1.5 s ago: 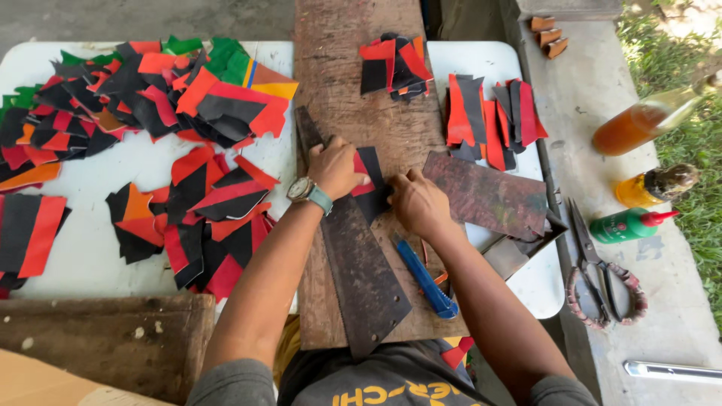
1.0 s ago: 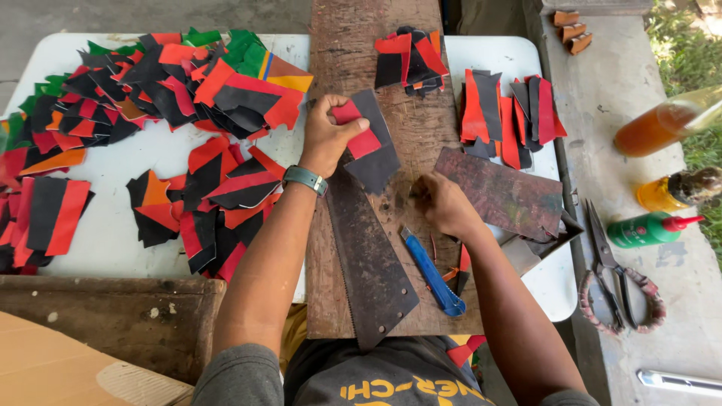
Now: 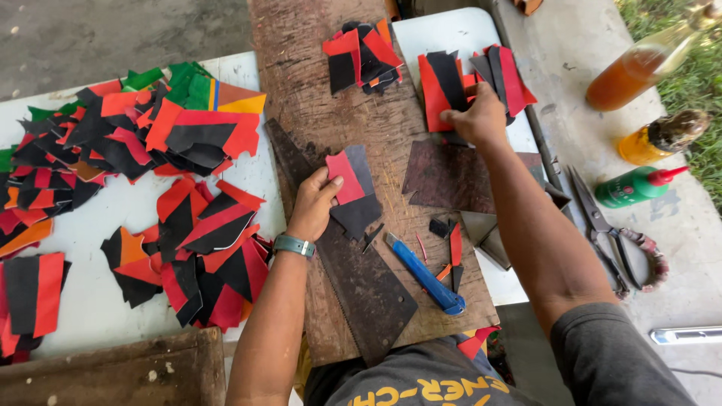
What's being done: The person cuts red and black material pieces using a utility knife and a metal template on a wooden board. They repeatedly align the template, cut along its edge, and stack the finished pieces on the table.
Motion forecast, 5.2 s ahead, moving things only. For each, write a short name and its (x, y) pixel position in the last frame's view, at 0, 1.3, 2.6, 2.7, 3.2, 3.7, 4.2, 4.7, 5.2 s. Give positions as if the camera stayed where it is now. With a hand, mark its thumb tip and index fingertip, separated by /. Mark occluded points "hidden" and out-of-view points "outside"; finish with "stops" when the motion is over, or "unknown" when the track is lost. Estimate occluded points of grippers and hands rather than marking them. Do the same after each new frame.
pink and black leather piece: (353, 189) (349, 184) (346, 180) (350, 180) (350, 186) (352, 186) (377, 189) (394, 196) (358, 108)
orange-red and black leather piece: (442, 90) (468, 83) (395, 145) (396, 156) (395, 164) (398, 168) (413, 172) (422, 182) (380, 149)
left hand: (340, 179)/(347, 174) (328, 165)/(338, 156) (339, 173)/(337, 150) (344, 171)/(343, 149) (341, 174)/(343, 150) (339, 169)/(347, 149) (379, 182)/(378, 169) (395, 189)/(387, 175) (364, 119)/(356, 107)
right hand: (441, 115)/(466, 94) (480, 99)/(492, 81) (418, 159)/(420, 132) (407, 179)/(402, 154) (417, 179)/(396, 162) (426, 177)/(397, 165) (391, 194)/(380, 174) (425, 169)/(398, 173) (411, 187)/(416, 153)

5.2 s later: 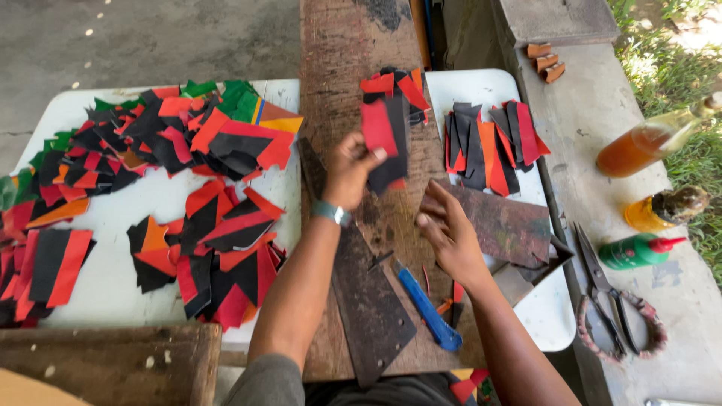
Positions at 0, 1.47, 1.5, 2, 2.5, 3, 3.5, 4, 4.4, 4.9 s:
pink and black leather piece: (385, 141) (369, 99) stops
dark saw blade: (365, 289) (354, 272) (353, 273) (352, 278) (335, 290) (351, 322) stops
blue utility knife: (428, 308) (428, 296) (429, 294) (447, 307) (396, 291) (425, 266) (438, 276) (454, 288) (469, 300) (469, 300)
black leather piece with diagonal red stripe: (243, 220) (243, 220) (243, 220) (243, 220) (254, 210) (236, 201) (356, 210) (387, 218) (388, 230) (379, 230)
left hand: (388, 151)/(382, 140) (375, 298)/(359, 290) (375, 297)/(359, 289) (326, 263)/(321, 265) (244, 225)/(223, 220) (226, 219)/(208, 222) (349, 237)/(343, 229) (367, 261)/(368, 235) (349, 225)/(345, 204) (369, 272)/(371, 254)
right hand: (423, 220)/(431, 189) (415, 303)/(429, 288) (413, 302)/(425, 285) (421, 294)/(428, 283) (398, 296)/(401, 256) (431, 274)/(428, 244) (404, 258)/(410, 226) (409, 252)/(414, 237) (406, 255)/(405, 243) (417, 220)/(419, 209)

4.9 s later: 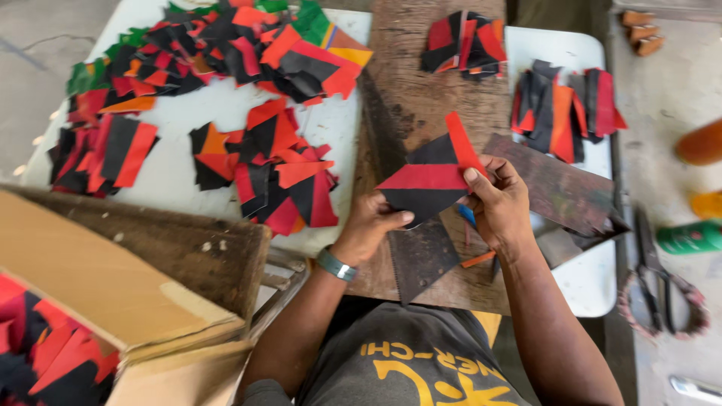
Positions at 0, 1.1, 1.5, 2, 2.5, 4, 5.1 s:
black leather piece with diagonal red stripe: (431, 175) (412, 181) (422, 178) (441, 175) (663, 233) (687, 317) hidden
scissors with wrapped handles: (654, 274) (654, 274) (654, 274) (654, 274) (654, 274) (618, 235) (609, 242)
pink, black and orange wedge leather piece: (308, 189) (308, 189) (308, 189) (308, 189) (308, 189) (308, 189) (294, 173)
left hand: (410, 216)/(415, 200) (388, 196)/(387, 185) (406, 192)/(409, 186) (415, 197)/(415, 190) (541, 215)/(544, 185) (586, 302)/(617, 277) (293, 176)/(277, 160)
right hand: (472, 171)/(475, 162) (425, 194)/(435, 156) (425, 214)/(438, 171) (444, 217)/(457, 175) (676, 264)/outside (686, 342)/outside (579, 212)/(596, 209)

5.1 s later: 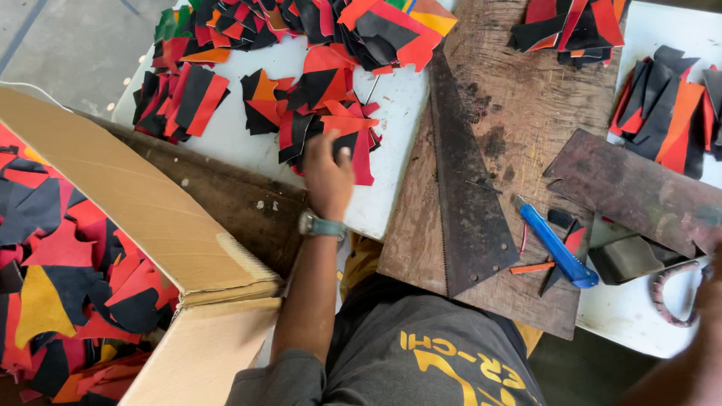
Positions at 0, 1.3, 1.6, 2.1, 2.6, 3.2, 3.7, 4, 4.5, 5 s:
pink, black and orange wedge leather piece: (353, 144) (480, 182) (491, 190) (501, 200) (502, 223) (557, 252) (566, 259) (565, 260) (572, 265) (550, 246)
black and pink leather piece with orange end: hidden (331, 145) (338, 139) (328, 119) (428, 134) (459, 204) (494, 189) (515, 174) (505, 178) (539, 204)
left hand: (350, 147)/(337, 128) (439, 184)/(433, 172) (339, 156)/(311, 131) (328, 117)/(324, 120) (414, 145)/(406, 132) (472, 187)/(477, 183) (495, 170)/(501, 170) (509, 150)/(514, 149) (485, 147)/(490, 154) (515, 183)/(522, 189)
right hand: (671, 237)/(695, 236) (489, 193)/(499, 173) (502, 197)/(521, 175) (522, 202)/(535, 185) (533, 223)/(538, 215) (579, 237)/(577, 222) (583, 239)/(580, 230) (582, 240)/(576, 232) (608, 243)/(594, 235) (579, 234)/(588, 211)

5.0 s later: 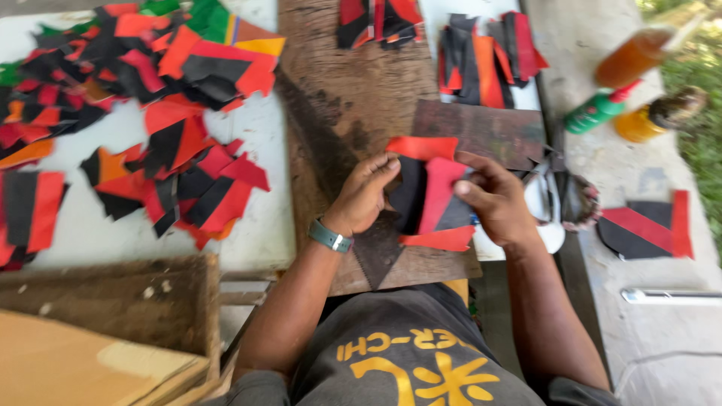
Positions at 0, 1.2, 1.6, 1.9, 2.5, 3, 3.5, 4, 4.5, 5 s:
rusty rectangular metal template: (479, 133) (479, 133) (479, 133) (479, 133) (479, 133) (479, 133) (479, 133) (479, 133) (464, 135) (443, 159)
pink, black and orange wedge leather piece: (441, 205) hidden hidden hidden hidden hidden hidden (639, 239) stops
small red and black leather piece with pink end: (226, 194) (226, 194) (255, 192) (265, 192) (332, 215) (340, 220) (309, 222) (232, 187) stops
maroon, black and red leather piece: hidden hidden (201, 178) (201, 178) (201, 178) (199, 167) (172, 135) (339, 213) (344, 180) (348, 170)
left hand: (393, 164)/(401, 166) (259, 200)/(224, 184) (264, 198)/(246, 186) (272, 182)/(274, 173) (238, 169)/(213, 148) (209, 145)/(200, 149) (182, 129)/(167, 128) (302, 189)/(295, 160) (324, 158)/(337, 151) (335, 143)/(363, 139)
right hand: (459, 185)/(458, 163) (468, 173)/(490, 146) (431, 186)/(439, 162) (388, 191)/(396, 163) (370, 197)/(375, 191) (377, 190)/(372, 188) (347, 191)/(342, 185) (373, 209)/(372, 189) (464, 158)/(487, 99) (466, 126)/(461, 119)

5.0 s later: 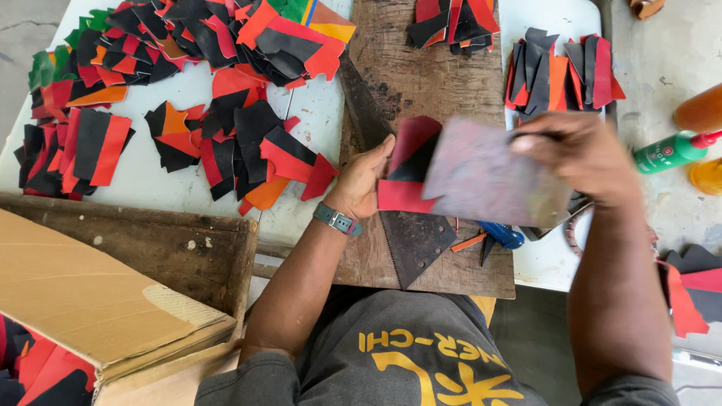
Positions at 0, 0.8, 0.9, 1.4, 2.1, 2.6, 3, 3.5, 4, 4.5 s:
dark saw blade: (408, 226) (408, 226) (408, 226) (408, 226) (408, 226) (408, 226) (408, 226) (408, 226) (408, 226) (398, 205)
rusty rectangular metal template: (496, 173) (548, 160) (553, 162) (480, 188) (469, 187) (489, 202) (480, 189) (459, 182) (532, 165) (532, 165)
maroon, black and red leather piece: (408, 166) (416, 171) (417, 172) (413, 171) (429, 148) (436, 166) (442, 146) (424, 140) (376, 173) (372, 201)
left hand: (387, 137)/(414, 138) (389, 146)/(413, 150) (388, 147)/(413, 150) (392, 141)/(432, 147) (420, 169)/(434, 157) (423, 156)/(434, 147) (428, 163)/(444, 151) (404, 160)/(419, 156) (355, 158)/(367, 155) (362, 191)/(371, 186)
right hand: (525, 144)/(520, 136) (584, 136)/(585, 134) (596, 144)/(597, 141) (493, 163)/(495, 159) (478, 184)/(496, 161) (515, 196)/(536, 201) (493, 192)/(527, 172) (459, 178)/(471, 145) (464, 219)/(465, 197) (425, 236)/(447, 200)

